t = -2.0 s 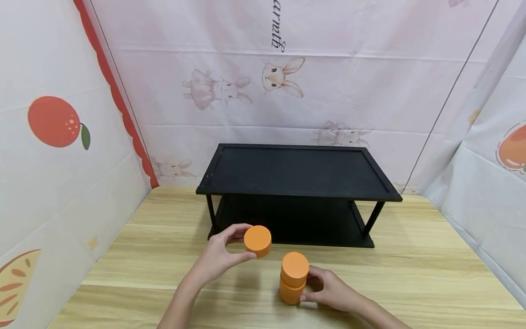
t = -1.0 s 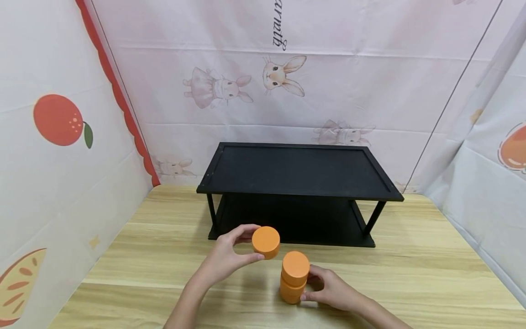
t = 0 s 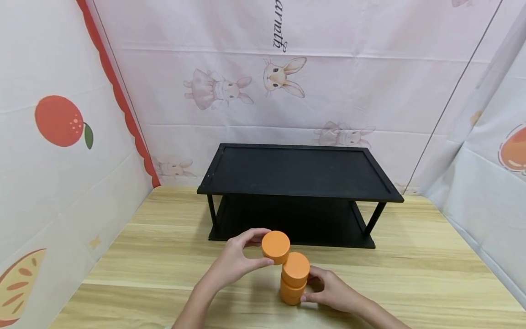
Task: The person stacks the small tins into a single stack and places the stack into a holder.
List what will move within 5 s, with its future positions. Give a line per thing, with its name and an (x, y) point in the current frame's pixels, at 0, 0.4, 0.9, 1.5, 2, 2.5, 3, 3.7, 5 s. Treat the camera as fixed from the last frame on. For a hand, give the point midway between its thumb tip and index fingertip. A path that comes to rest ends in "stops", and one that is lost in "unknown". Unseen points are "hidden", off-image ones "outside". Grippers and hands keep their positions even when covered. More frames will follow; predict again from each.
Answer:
small round orange tin: (275, 247) (278, 246) (280, 247) (282, 249) (286, 249) (289, 250) (293, 252) (296, 256) (297, 256)
left hand: (269, 246) (271, 245) (274, 246) (276, 246) (279, 247) (282, 248) (287, 251) (290, 253) (291, 253)

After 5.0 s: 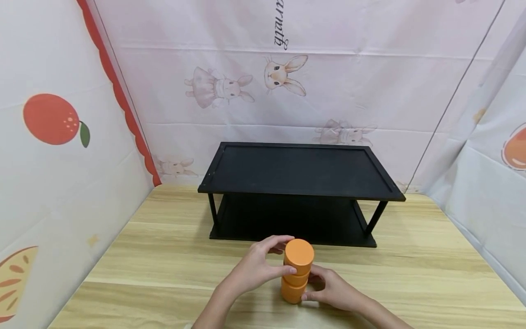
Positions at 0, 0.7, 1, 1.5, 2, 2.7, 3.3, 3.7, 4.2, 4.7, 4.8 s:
left hand: (292, 253) (291, 265) (291, 269) (291, 270) (290, 271) (290, 272) (287, 281) stops

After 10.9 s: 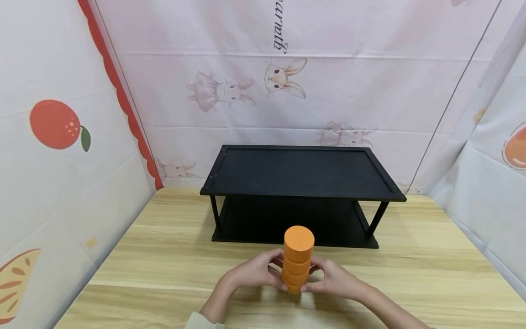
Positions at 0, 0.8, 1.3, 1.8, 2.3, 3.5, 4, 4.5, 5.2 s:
small round orange tin: (298, 243) (301, 237) (302, 231) (300, 225) (300, 214) (300, 207) stops
small round orange tin: (297, 267) (299, 261) (299, 256) (298, 251) (298, 239) (298, 233) stops
small round orange tin: (295, 279) (297, 274) (297, 271) (296, 265) (295, 255) (296, 249) stops
small round orange tin: (293, 289) (295, 285) (296, 282) (295, 277) (295, 268) (295, 262) stops
left hand: (286, 274) (287, 268) (287, 265) (287, 260) (285, 252) unknown
right hand: (294, 275) (295, 271) (297, 268) (296, 262) (295, 254) (297, 247) stops

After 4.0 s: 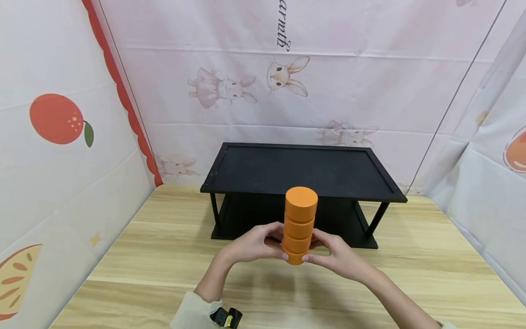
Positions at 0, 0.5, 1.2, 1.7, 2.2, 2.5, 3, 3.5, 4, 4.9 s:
small round orange tin: (301, 205) (301, 205) (303, 208) (302, 207) (302, 204) (301, 200) (301, 196) (302, 192) (302, 189) (302, 183)
small round orange tin: (299, 230) (299, 231) (299, 232) (299, 232) (298, 229) (298, 225) (299, 222) (300, 218) (299, 215) (299, 209)
small round orange tin: (297, 246) (296, 246) (296, 248) (296, 247) (295, 245) (296, 242) (297, 238) (297, 235) (297, 232) (297, 226)
small round orange tin: (295, 259) (294, 259) (295, 260) (294, 259) (294, 257) (294, 254) (296, 251) (296, 248) (295, 246) (296, 239)
right hand: (296, 244) (296, 246) (297, 246) (297, 246) (296, 242) (296, 239) (297, 239) (298, 236) (297, 234) (298, 227)

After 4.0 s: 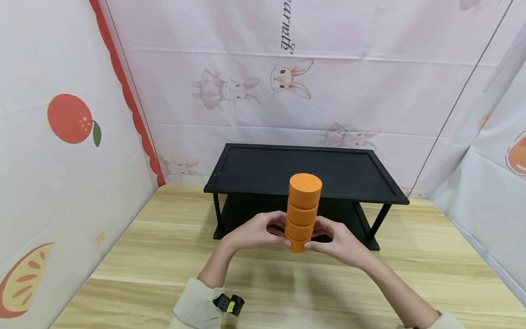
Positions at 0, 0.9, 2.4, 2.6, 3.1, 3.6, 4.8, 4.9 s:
small round orange tin: (305, 190) (304, 184) (305, 174) (305, 172) (307, 169) (307, 166) (309, 158) (309, 158)
small round orange tin: (302, 216) (302, 210) (303, 200) (303, 198) (303, 195) (304, 192) (306, 184) (306, 184)
small round orange tin: (299, 232) (299, 226) (300, 217) (300, 215) (301, 212) (302, 210) (302, 203) (303, 203)
small round orange tin: (298, 246) (298, 240) (299, 232) (299, 230) (299, 227) (299, 224) (300, 217) (300, 217)
right hand: (299, 234) (300, 228) (301, 220) (301, 218) (301, 215) (302, 213) (303, 207) (303, 206)

